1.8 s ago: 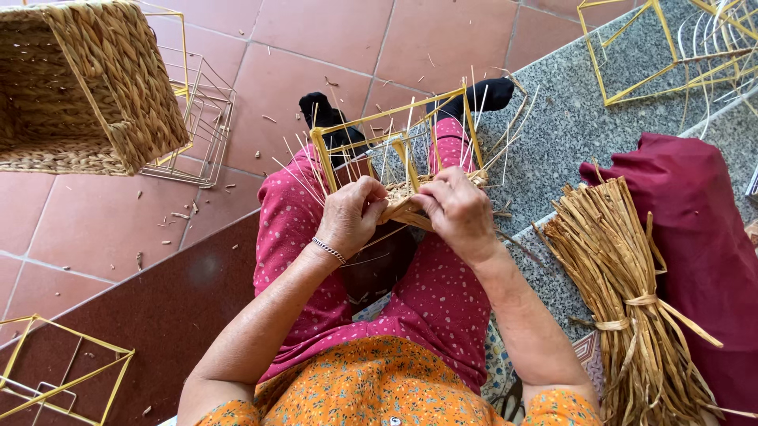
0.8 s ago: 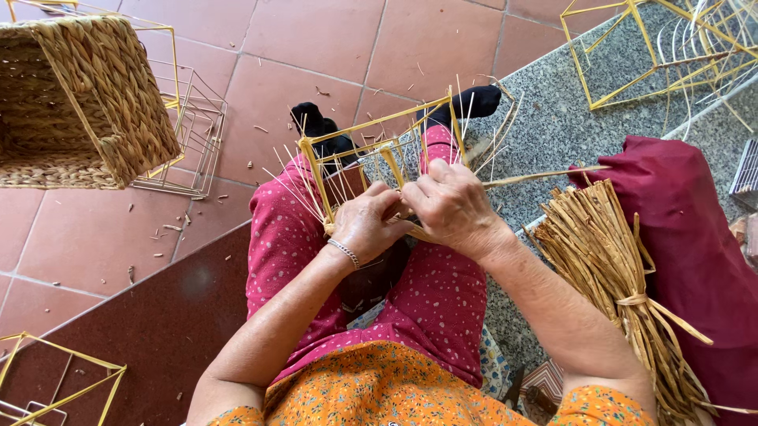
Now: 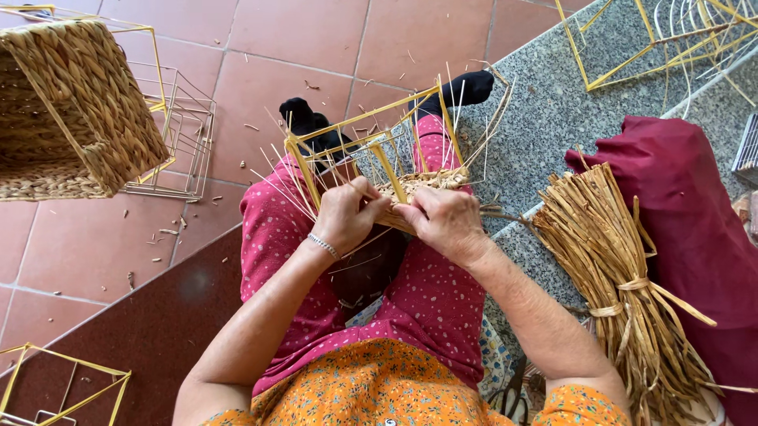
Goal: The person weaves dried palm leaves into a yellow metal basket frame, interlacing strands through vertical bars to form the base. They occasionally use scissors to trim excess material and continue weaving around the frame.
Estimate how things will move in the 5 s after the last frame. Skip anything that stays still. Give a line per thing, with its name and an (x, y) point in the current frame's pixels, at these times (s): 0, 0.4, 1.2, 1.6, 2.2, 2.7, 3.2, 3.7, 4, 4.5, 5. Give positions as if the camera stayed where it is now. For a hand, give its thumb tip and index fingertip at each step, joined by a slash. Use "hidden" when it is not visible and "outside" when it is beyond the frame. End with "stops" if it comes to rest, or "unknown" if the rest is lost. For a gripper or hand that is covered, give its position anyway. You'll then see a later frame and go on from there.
yellow metal basket frame with woven base: (377, 160) (377, 157) (377, 156) (383, 150) (373, 146) (374, 154) (373, 155) (366, 155) (366, 160) (364, 152) (371, 176)
dried palm leaf strand: hidden hidden (575, 170) (551, 181) (528, 171) (492, 180) (510, 171) (486, 154) (468, 160) (471, 157) (445, 221)
left hand: (386, 199)/(374, 197) (388, 195)/(383, 179) (386, 197)/(379, 181) (388, 210)/(386, 199) (376, 220)/(379, 215) (378, 196)/(357, 152) (385, 207)/(395, 196) (376, 188)/(370, 174) (407, 203)/(376, 204) (375, 204)/(378, 182) (354, 226)/(373, 212)
right hand: (397, 207)/(419, 209) (453, 209)/(454, 211) (562, 147)/(558, 145) (433, 185)/(437, 167) (387, 201)/(399, 194) (401, 228)/(417, 214) (437, 207)/(438, 198) (391, 165)/(386, 159) (381, 172)/(365, 157) (396, 165)/(401, 164) (426, 215)/(416, 194)

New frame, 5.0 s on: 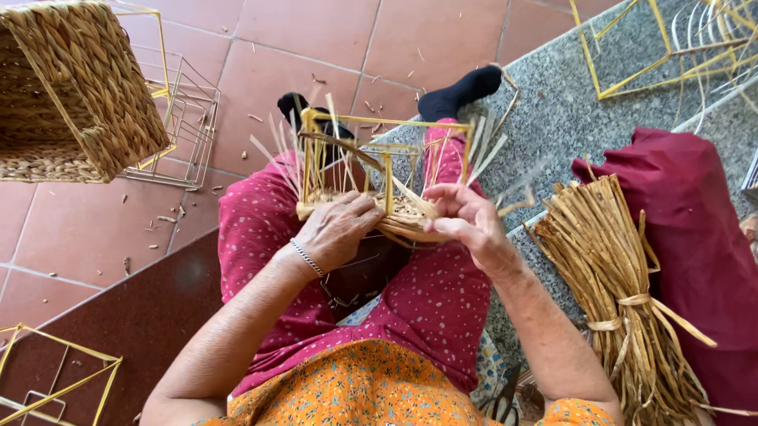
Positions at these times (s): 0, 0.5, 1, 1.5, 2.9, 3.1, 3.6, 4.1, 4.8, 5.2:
yellow metal basket frame with woven base: (381, 174) (390, 173) (391, 179) (391, 183) (399, 178) (397, 180) (393, 180) stops
dried palm leaf strand: (456, 225) (464, 247) (551, 239) (527, 270) hidden hidden hidden hidden hidden hidden
left hand: (362, 225)/(382, 211) (363, 227)/(385, 208) (396, 238)/(413, 222) (401, 228)/(418, 232) (412, 245)/(414, 242) (408, 251)/(405, 247) (418, 214)/(409, 204) (420, 213)/(412, 205) (421, 210)/(413, 197) (425, 222)/(401, 191)
right hand: (437, 218)/(428, 195) (506, 243)/(493, 260) (442, 264)/(476, 244) (437, 279)/(447, 271) (447, 248)/(456, 220) (428, 228)/(444, 222) (433, 252)/(441, 246) (430, 269)/(432, 258) (405, 263)/(389, 260) (463, 261)/(470, 258)

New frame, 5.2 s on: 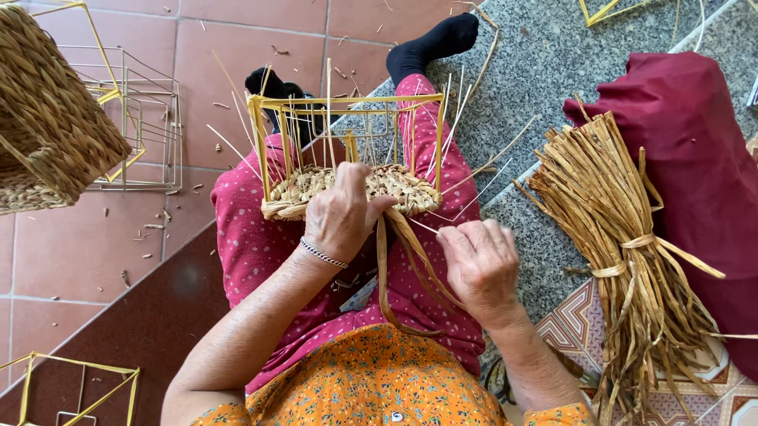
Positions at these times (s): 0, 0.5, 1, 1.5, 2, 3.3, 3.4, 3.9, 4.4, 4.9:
left hand: (394, 201)/(362, 172) (412, 196)/(410, 190) (407, 189)/(406, 186) (409, 197)/(407, 190) (401, 223)/(398, 202) (407, 193)/(395, 186) (409, 193)/(400, 174) (409, 198)/(389, 153) (415, 214)/(401, 203) (411, 202)/(417, 191)
right hand: (438, 235)/(445, 231) (417, 165)/(420, 162) (378, 265)/(417, 230) (432, 234)/(428, 218) (422, 193)/(416, 171) (419, 234)/(420, 238) (431, 226)/(425, 228) (419, 183)/(421, 179) (420, 183)/(421, 174) (428, 178)/(427, 170)

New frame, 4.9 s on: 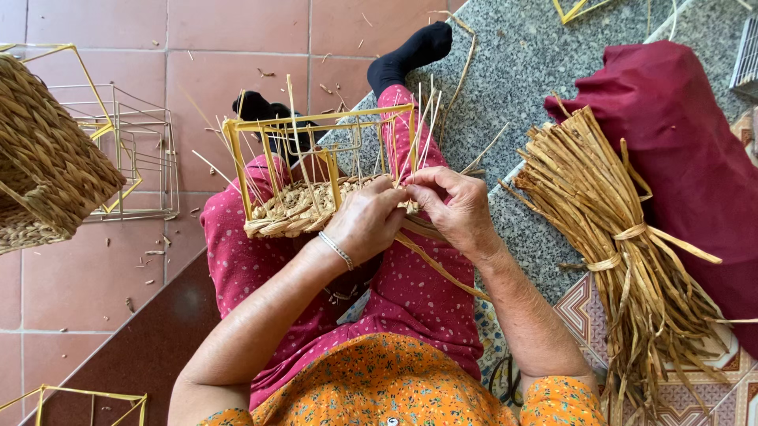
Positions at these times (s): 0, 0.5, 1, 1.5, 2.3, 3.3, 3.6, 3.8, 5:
left hand: (399, 212)/(404, 201) (404, 221)/(412, 208) (399, 221)/(420, 209) (396, 241)/(392, 222) (404, 224)/(411, 210) (402, 220)/(401, 213) (408, 217)/(402, 208) (402, 219)/(398, 212) (404, 205)/(383, 154)
right hand: (411, 188)/(410, 180) (417, 243)/(422, 227) (408, 258)/(422, 231) (410, 218)/(433, 216) (408, 209)/(416, 199) (407, 223)/(412, 210) (411, 214)/(415, 193) (409, 216)/(411, 206) (425, 256)/(424, 232)

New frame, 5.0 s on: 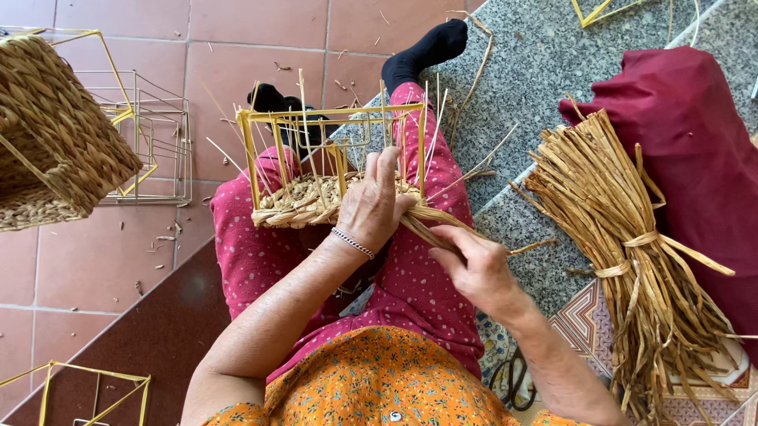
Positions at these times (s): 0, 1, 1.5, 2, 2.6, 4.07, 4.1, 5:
yellow metal basket frame with woven base: (336, 167) (329, 167) (329, 168) (330, 161) (319, 157) (327, 165) stops
dried palm leaf strand: hidden hidden hidden hidden (569, 183) (533, 207) (533, 208) (524, 205)
left hand: (410, 201)/(390, 149) (403, 195)/(405, 161) (401, 198)/(398, 204) (399, 207)/(414, 181) (404, 192)/(405, 182) (404, 193)/(408, 176) (404, 193)/(408, 180) (405, 190)/(401, 191)
right hand: (429, 252)/(430, 228) (442, 176)/(446, 172) (420, 168)/(407, 152) (464, 192)/(470, 187) (542, 171)/(542, 173) (429, 188)/(429, 187) (428, 189)/(428, 187) (427, 194)/(435, 191)

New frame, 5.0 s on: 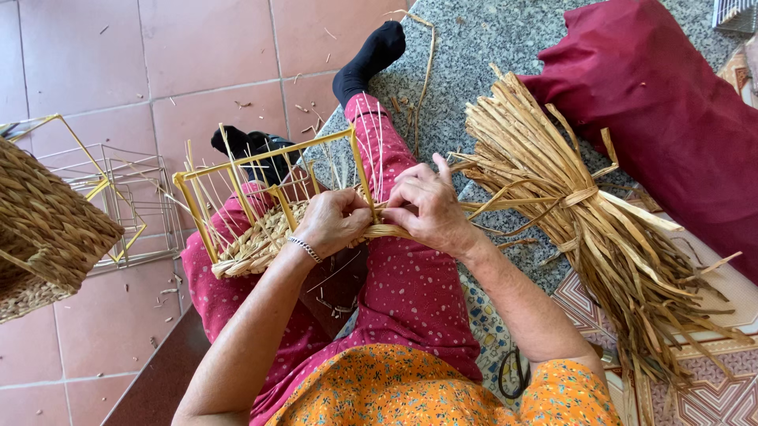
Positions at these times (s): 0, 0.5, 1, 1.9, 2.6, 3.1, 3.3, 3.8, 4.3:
tied bundle of dried palm leaves: (568, 211) (588, 210) (619, 220) (638, 240) stops
dried palm leaf strand: (488, 206) (461, 206) (468, 203) (472, 198) (486, 214) (474, 254) (456, 299) (380, 300) (368, 297)
left hand: (364, 212)/(363, 212) (369, 215)/(364, 194) (365, 213)/(358, 196) (363, 219)/(359, 208) (365, 244)/(367, 224) (376, 255)/(370, 213) (384, 260)/(382, 231) (356, 250)/(355, 240) (361, 256)/(361, 248)
right hand: (384, 213)/(391, 209) (490, 217)/(527, 179) (600, 232)/(624, 208) (417, 212)/(416, 208) (400, 214)/(398, 214) (384, 236)/(390, 225) (369, 277)/(377, 262) (386, 241)/(393, 223) (389, 202)/(389, 203)

